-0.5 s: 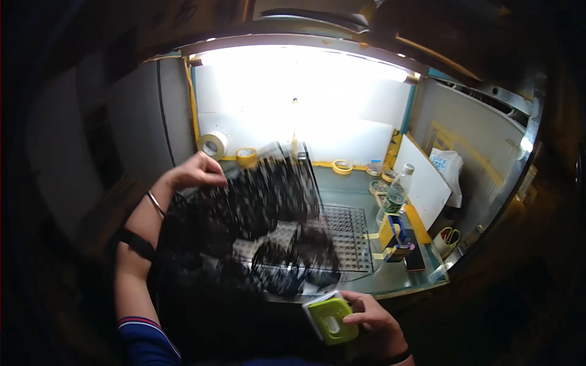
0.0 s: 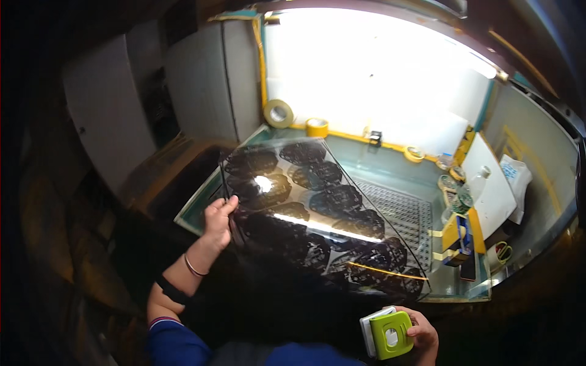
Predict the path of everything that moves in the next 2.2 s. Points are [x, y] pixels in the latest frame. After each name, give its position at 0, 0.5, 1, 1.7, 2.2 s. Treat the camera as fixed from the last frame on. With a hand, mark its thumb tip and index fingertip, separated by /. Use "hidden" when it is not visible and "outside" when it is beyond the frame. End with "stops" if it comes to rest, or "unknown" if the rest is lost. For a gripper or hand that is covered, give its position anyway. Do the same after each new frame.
transparent film sheet with black patterns: [311, 224] [280, 244] [276, 248] [273, 248] [285, 250]
green and white hole punch: [388, 334] [403, 328] [426, 327] [406, 325] [408, 321]
left hand: [236, 197]/[236, 202] [202, 235]/[204, 238] [225, 257]/[222, 260] [226, 252]/[224, 256] [205, 256]/[210, 258]
right hand: [407, 332]/[388, 312] [423, 322]/[394, 303] [437, 318]/[428, 304] [431, 314]/[397, 295] [434, 312]/[399, 296]

